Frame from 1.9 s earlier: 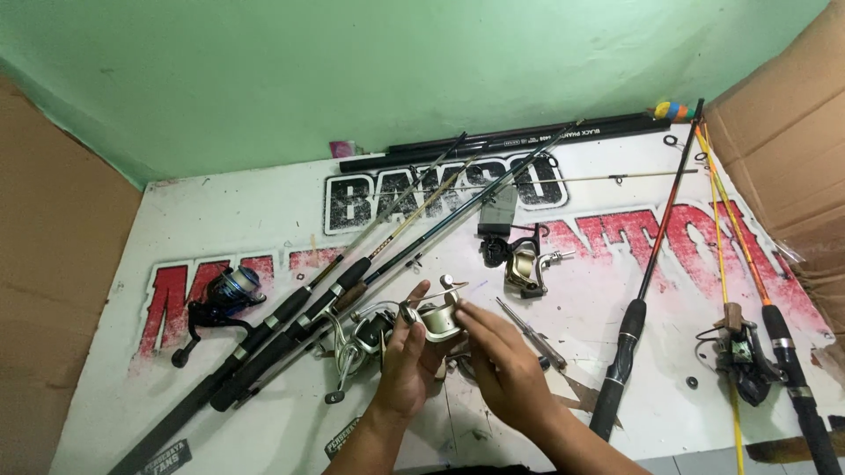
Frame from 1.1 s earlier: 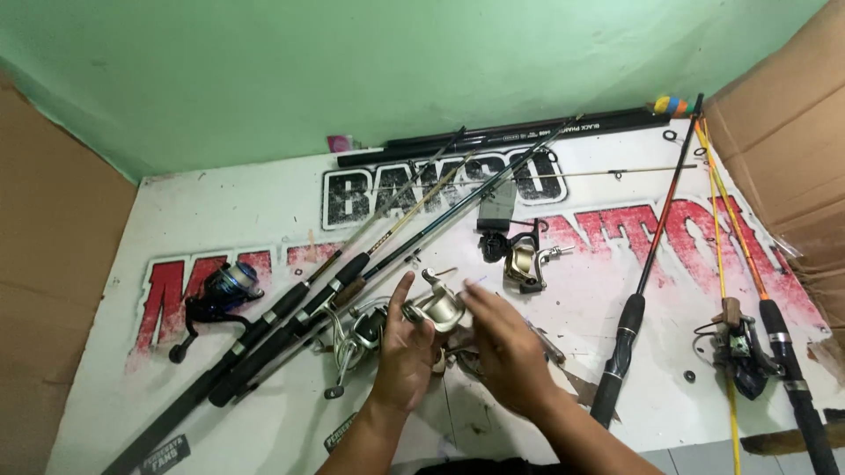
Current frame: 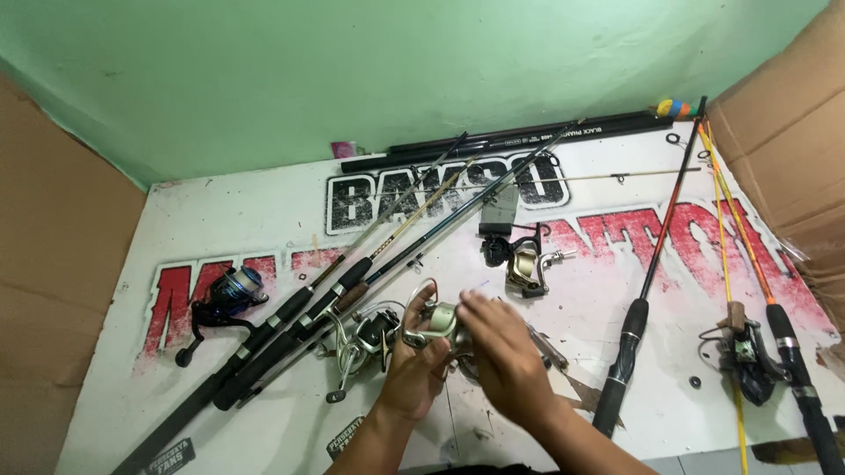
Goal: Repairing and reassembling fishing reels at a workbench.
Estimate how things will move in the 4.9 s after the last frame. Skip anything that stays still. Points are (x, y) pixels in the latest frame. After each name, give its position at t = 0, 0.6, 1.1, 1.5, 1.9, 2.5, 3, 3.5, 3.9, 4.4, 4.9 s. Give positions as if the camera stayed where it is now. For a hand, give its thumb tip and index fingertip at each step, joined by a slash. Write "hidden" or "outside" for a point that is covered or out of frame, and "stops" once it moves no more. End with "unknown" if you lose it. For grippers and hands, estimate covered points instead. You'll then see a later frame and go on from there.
left hand: (445, 345)/(430, 284) (451, 344)/(435, 283) (451, 348)/(422, 282) (453, 348)/(424, 284) (453, 348)/(423, 286) (447, 348)/(422, 280) (446, 354)/(415, 281) (444, 357)/(423, 280) (447, 359)/(425, 278) (447, 354)/(425, 279) (445, 350)/(411, 279)
right hand: (468, 334)/(457, 310) (460, 346)/(449, 325) (463, 346)/(452, 317) (469, 334)/(461, 306) (466, 339)/(455, 311) (464, 336)/(453, 315) (470, 341)/(459, 312) (473, 338)/(464, 303) (477, 339)/(465, 303) (470, 338)/(458, 316) (467, 342)/(454, 324)

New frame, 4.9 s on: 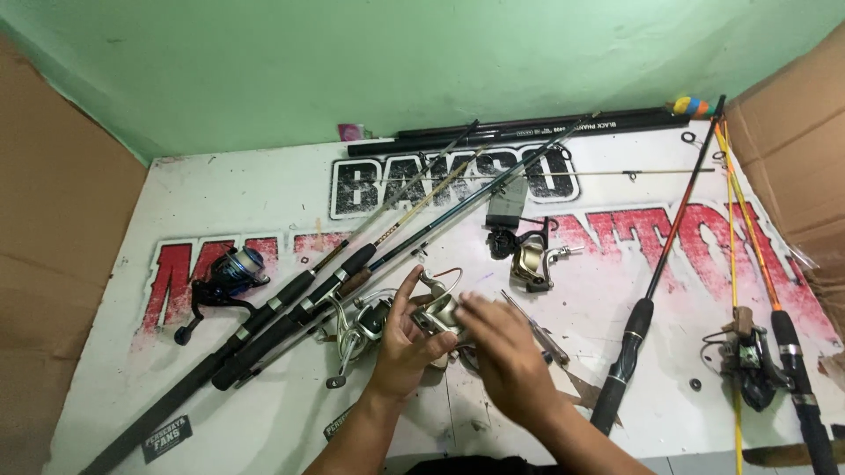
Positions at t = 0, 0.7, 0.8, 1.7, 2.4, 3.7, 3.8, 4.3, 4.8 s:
silver reel rotor with bail wire: (441, 313) (440, 309) (445, 307) (461, 322) (448, 313) stops
left hand: (449, 340)/(416, 266) (441, 334)/(416, 267) (443, 336)/(423, 269) (462, 348)/(460, 285) (460, 331)/(408, 269) (441, 327)/(415, 271) stops
right hand: (472, 333)/(459, 314) (480, 324)/(467, 294) (487, 326)/(478, 285) (494, 312)/(480, 292) (481, 327)/(471, 297) (468, 335)/(459, 303) stops

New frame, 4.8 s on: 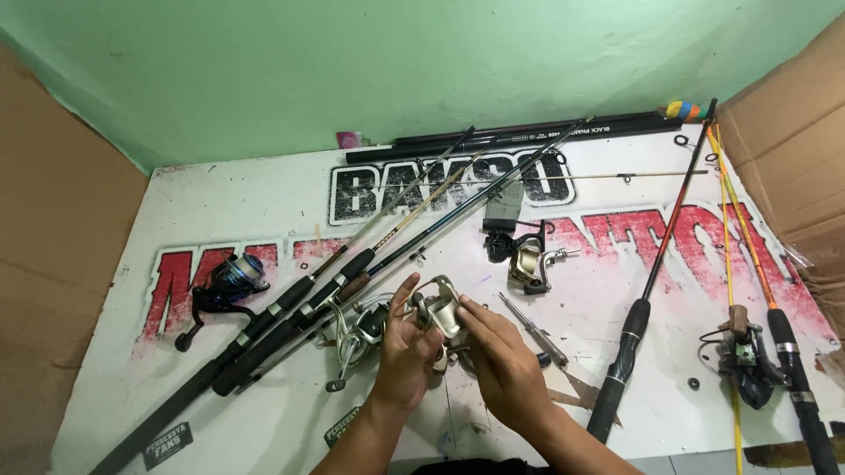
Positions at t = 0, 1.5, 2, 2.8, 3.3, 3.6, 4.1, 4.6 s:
silver reel rotor with bail wire: (442, 314) (442, 314) (442, 315) (442, 315) (450, 320) (446, 324) (446, 324) (446, 338)
left hand: (440, 335)/(414, 274) (440, 337)/(416, 278) (449, 337)/(410, 273) (443, 336)/(412, 273) (450, 342)/(426, 273) (446, 335)/(436, 276) (447, 328)/(453, 301) (453, 357)/(459, 326)
right hand: (469, 342)/(457, 312) (463, 341)/(452, 313) (462, 341)/(456, 309) (465, 340)/(458, 307) (478, 328)/(468, 299) (467, 339)/(457, 321) (478, 334)/(464, 313) (474, 331)/(468, 307)

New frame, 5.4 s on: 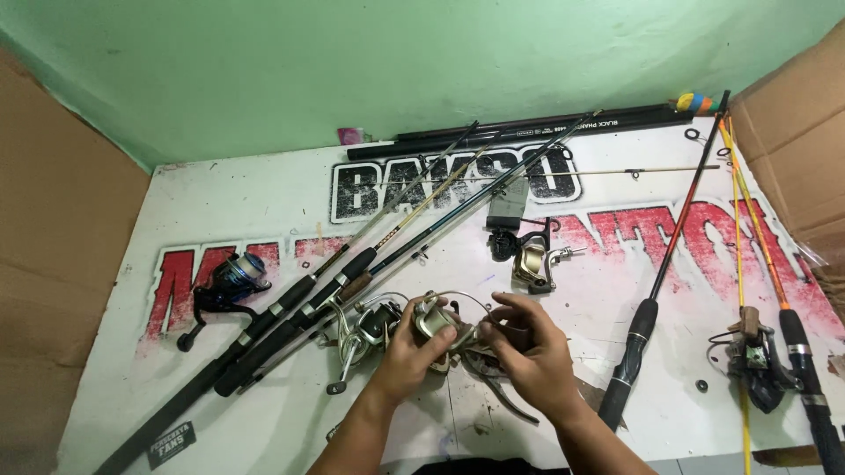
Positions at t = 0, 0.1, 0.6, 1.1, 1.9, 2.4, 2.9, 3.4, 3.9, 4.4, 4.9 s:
left hand: (451, 331)/(448, 304) (448, 338)/(446, 301) (452, 357)/(451, 317) (449, 327)/(445, 304) (445, 360)/(446, 326) (452, 332)/(449, 317) (447, 341)/(448, 325) (455, 335)/(453, 316) (449, 341)/(448, 320) (447, 324)/(448, 296) (447, 325)/(450, 281)
right hand: (483, 335)/(491, 296) (487, 335)/(486, 314) (492, 320)/(489, 296) (490, 334)/(495, 310) (499, 323)/(498, 292) (502, 324)/(503, 300) (504, 318)/(505, 293) (504, 318)/(503, 295) (492, 334)/(497, 294) (502, 339)/(495, 319) (468, 337)/(462, 318)

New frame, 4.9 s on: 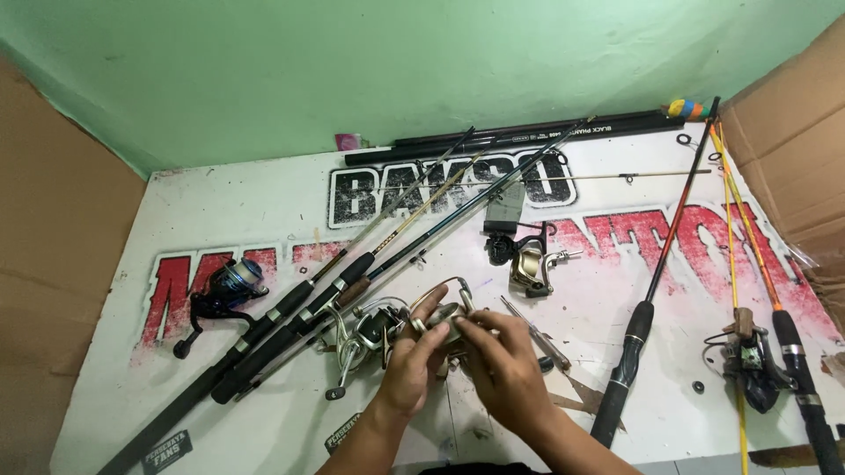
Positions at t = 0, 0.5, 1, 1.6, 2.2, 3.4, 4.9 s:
left hand: (445, 329)/(447, 286) (436, 318)/(442, 287) (439, 326)/(452, 292) (441, 330)/(453, 307) (434, 327)/(454, 307) (436, 332)/(438, 302) (429, 303)/(446, 276)
right hand: (466, 341)/(460, 322) (459, 347)/(452, 328) (459, 345)/(452, 322) (466, 335)/(456, 318) (482, 332)/(462, 316) (481, 330)/(470, 309) (473, 323)/(459, 304)

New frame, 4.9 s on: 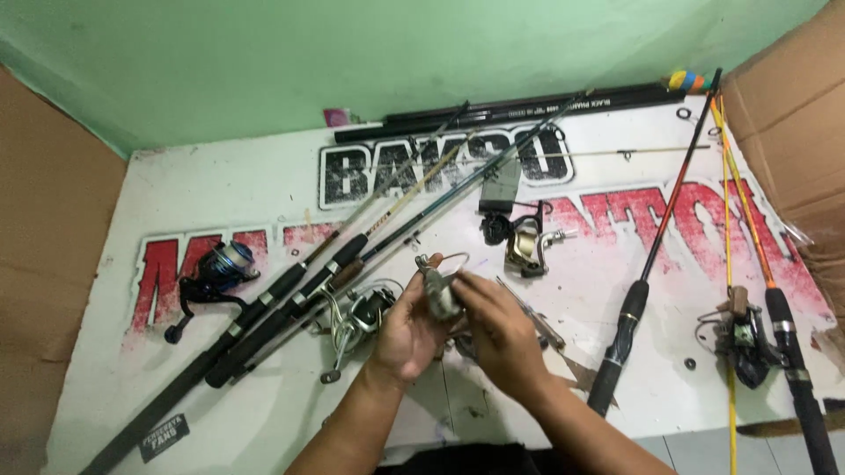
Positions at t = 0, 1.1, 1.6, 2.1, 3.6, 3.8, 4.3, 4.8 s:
silver reel rotor with bail wire: (441, 293) (430, 267) (430, 265) (433, 274) stops
left hand: (423, 283)/(441, 255) (425, 258)/(432, 232) (424, 252)/(436, 228) (424, 262)/(426, 235) (424, 272)/(424, 233) stops
right hand: (468, 302)/(454, 283) (459, 293)/(435, 277) (457, 281)/(440, 268) (466, 284)/(449, 263) (463, 292)/(449, 275) (462, 292)/(445, 278) (461, 292)/(444, 279) (457, 301)/(441, 289)

